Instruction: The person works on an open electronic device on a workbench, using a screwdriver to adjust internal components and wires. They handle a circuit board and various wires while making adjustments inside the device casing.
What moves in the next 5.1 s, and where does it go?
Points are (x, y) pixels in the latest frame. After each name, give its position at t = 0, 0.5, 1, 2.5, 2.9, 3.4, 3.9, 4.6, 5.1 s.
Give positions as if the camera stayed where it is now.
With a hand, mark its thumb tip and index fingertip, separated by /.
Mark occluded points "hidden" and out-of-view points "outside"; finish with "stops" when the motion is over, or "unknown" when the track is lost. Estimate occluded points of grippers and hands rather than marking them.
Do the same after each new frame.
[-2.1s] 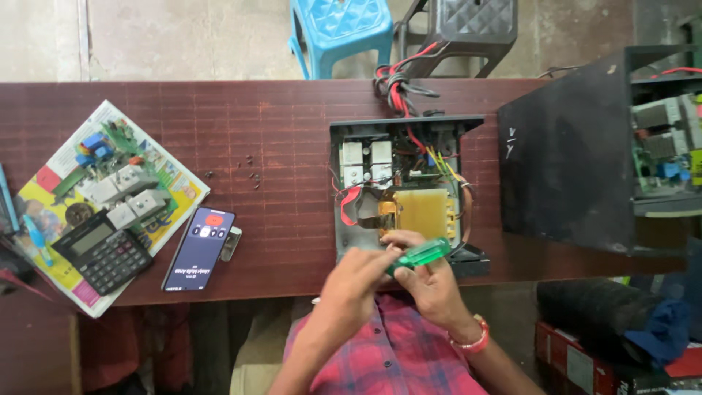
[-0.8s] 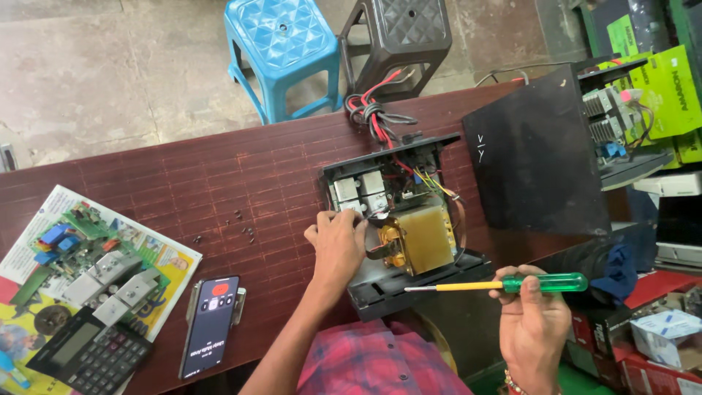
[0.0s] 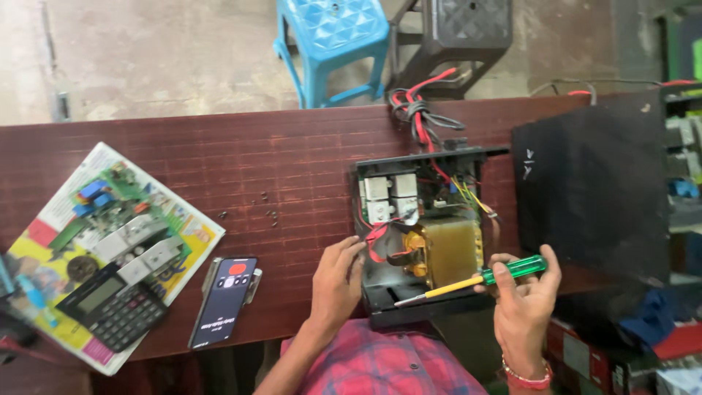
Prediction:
green and yellow screwdriver: (474, 281) (455, 268) (454, 266) (456, 265) (455, 264) (451, 268) (446, 263) stops
green circuit board with heat sinks: (123, 223) (123, 223) (123, 223) (123, 223) (123, 223) (123, 223) (121, 217) (121, 216) (112, 212)
black smartphone: (224, 302) (224, 302) (224, 302) (229, 286) (231, 283) (225, 299) stops
left hand: (361, 257)/(361, 245) (359, 262)/(359, 253) (358, 260)/(356, 256) (244, 272)/(222, 259) (248, 270)/(223, 259) (178, 249)/(97, 261) (166, 230)/(88, 254) (155, 219)/(87, 246) (142, 219)/(77, 237)
right hand: (501, 268)/(541, 246) (483, 253)/(506, 234) (481, 251)/(503, 234) (482, 250)/(506, 231) (482, 250)/(505, 231) (478, 249)/(496, 235) (475, 250)/(497, 241) (485, 258)/(516, 243) (517, 273)/(537, 257)

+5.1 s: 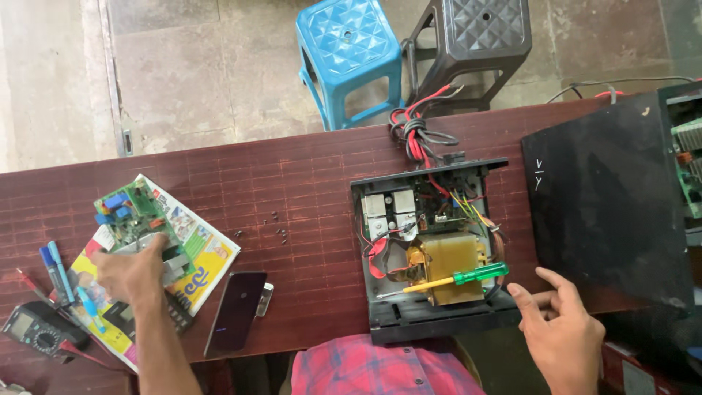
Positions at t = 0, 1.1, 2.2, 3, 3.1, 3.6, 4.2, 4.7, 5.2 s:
green circuit board with heat sinks: (143, 233) (413, 284) (422, 221) (417, 203) (416, 203) (420, 209) (334, 246) (164, 214) (175, 219)
left hand: (162, 239)/(110, 256) (401, 327)/(410, 244) (387, 241)/(371, 217) (381, 231)/(364, 207) (379, 231)/(364, 208) (381, 238)/(365, 215) (267, 255)/(281, 239) (128, 261)/(146, 249) (143, 257)/(161, 252)
right hand: (513, 290)/(538, 272) (458, 267)/(451, 253) (477, 211)/(477, 194) (468, 204)/(473, 181) (468, 205)/(472, 182) (473, 211)/(477, 186) (408, 243)/(407, 210) (442, 253)/(442, 230) (464, 263)/(466, 243)

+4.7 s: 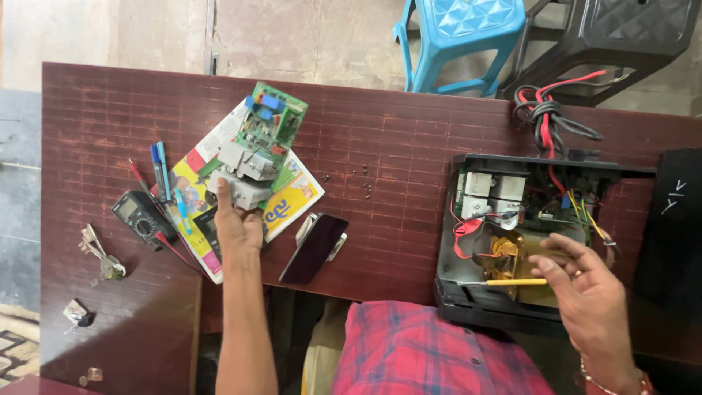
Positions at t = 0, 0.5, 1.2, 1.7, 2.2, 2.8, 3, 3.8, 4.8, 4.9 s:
green and yellow screwdriver: (531, 282) (531, 282) (531, 282) (545, 280) (546, 282) (583, 302) (627, 284) (635, 258) (618, 264) (619, 263)
thin red and black wire: (480, 217) (480, 217) (480, 217) (480, 217) (480, 217) (480, 217) (480, 217) (480, 217) (503, 191) (508, 188)
left hand: (220, 183)/(233, 176) (228, 182)/(241, 181) (245, 177)/(249, 177) (255, 175)/(253, 174) (256, 175)/(253, 172) (253, 175)/(246, 169) (254, 174)/(249, 169) (451, 243)/(442, 222) (489, 187)/(484, 183) (494, 182)/(492, 178)
right hand: (543, 263)/(549, 238) (560, 279)/(566, 258) (558, 281)/(564, 259) (552, 296)/(559, 275) (568, 292)/(556, 269) (608, 316)/(601, 292) (618, 315)/(630, 300) (594, 295)/(612, 285) (588, 292)/(606, 281) (588, 292)/(606, 280)

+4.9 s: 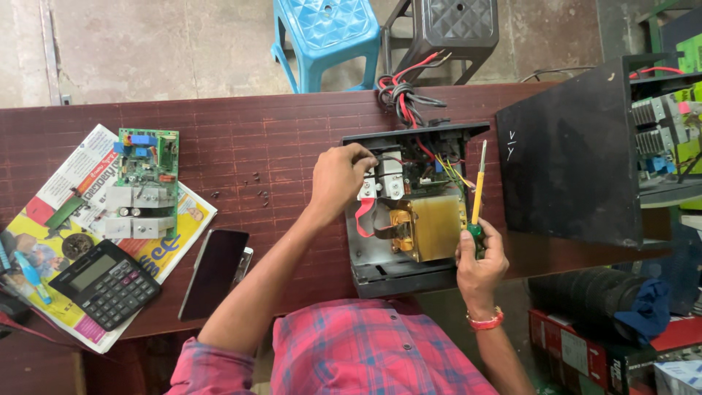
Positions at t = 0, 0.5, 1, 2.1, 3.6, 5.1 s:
green and yellow screwdriver: (477, 203) (477, 201) (478, 201) (436, 148) (450, 147) (460, 144)
thin red and black wire: (383, 160) (392, 163) (388, 167) (386, 172) (370, 167) (375, 160)
left hand: (372, 158)/(370, 157) (390, 157)/(389, 152) (393, 177)/(396, 141) (367, 177)/(378, 151) (330, 157)/(328, 152) (336, 158)/(333, 153)
right hand: (464, 232)/(473, 219) (464, 231)/(472, 218) (464, 231)/(473, 219) (413, 173)/(429, 161) (418, 181)/(434, 165) (424, 173)/(438, 159)

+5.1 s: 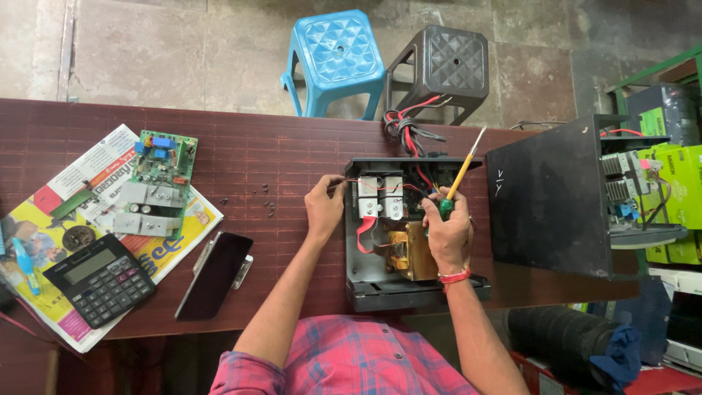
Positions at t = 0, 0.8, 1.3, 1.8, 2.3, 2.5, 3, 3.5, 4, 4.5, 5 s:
green and yellow screwdriver: (458, 178) (450, 179) (452, 176) (453, 179) (454, 179) (453, 180) (452, 177) (444, 178) (443, 175) (431, 186) (457, 191)
thin red and black wire: (378, 187) (373, 189) (374, 188) (375, 198) (376, 200) (378, 199) (376, 199) (373, 199) (374, 198) (373, 200) (391, 219)
left hand: (343, 181)/(341, 177) (338, 180)/(337, 173) (337, 177)/(335, 171) (344, 187)/(344, 181) (348, 202)/(343, 187) (345, 212)/(335, 194) (341, 227)/(335, 220) (338, 227)/(335, 223) (340, 227)/(335, 223) (335, 224)/(332, 221) (391, 236)/(384, 212)
right hand: (425, 201)/(438, 189) (420, 205)/(433, 194) (419, 204)/(432, 192) (422, 206)/(435, 193) (423, 206)/(435, 192) (423, 206)/(435, 192) (423, 205)/(434, 191) (417, 205)/(427, 192) (417, 205)/(428, 193) (419, 208)/(423, 197) (446, 229)/(456, 204)

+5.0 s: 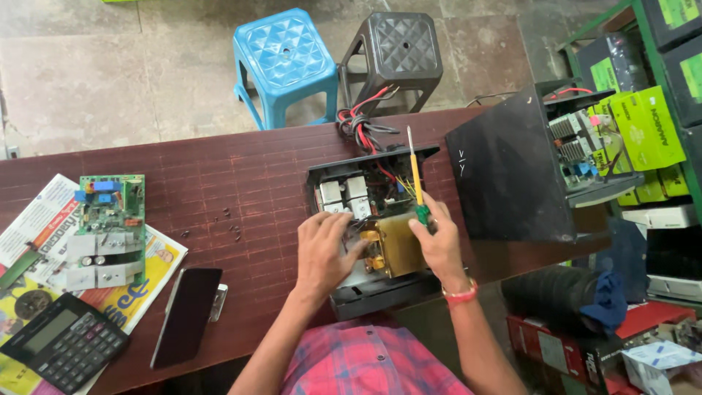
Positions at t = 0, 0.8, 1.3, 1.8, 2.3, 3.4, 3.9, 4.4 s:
green and yellow screwdriver: (417, 182) (467, 199) (482, 195) (461, 205) (444, 213) (424, 286) stops
thin red and black wire: (356, 222) (350, 202) (343, 181) (340, 185) (343, 208) (353, 221) stops
left hand: (358, 239)/(345, 218) (345, 211)/(342, 200) (333, 183)/(332, 177) (326, 188)/(321, 184) (328, 214)/(327, 210) (351, 230)/(347, 220) (352, 224)/(349, 220) (350, 223)/(348, 222)
right hand: (412, 221)/(419, 195) (496, 214)/(503, 206) (507, 196)/(519, 190) (477, 216)/(492, 199) (449, 223)/(465, 206) (405, 264)/(410, 255) stops

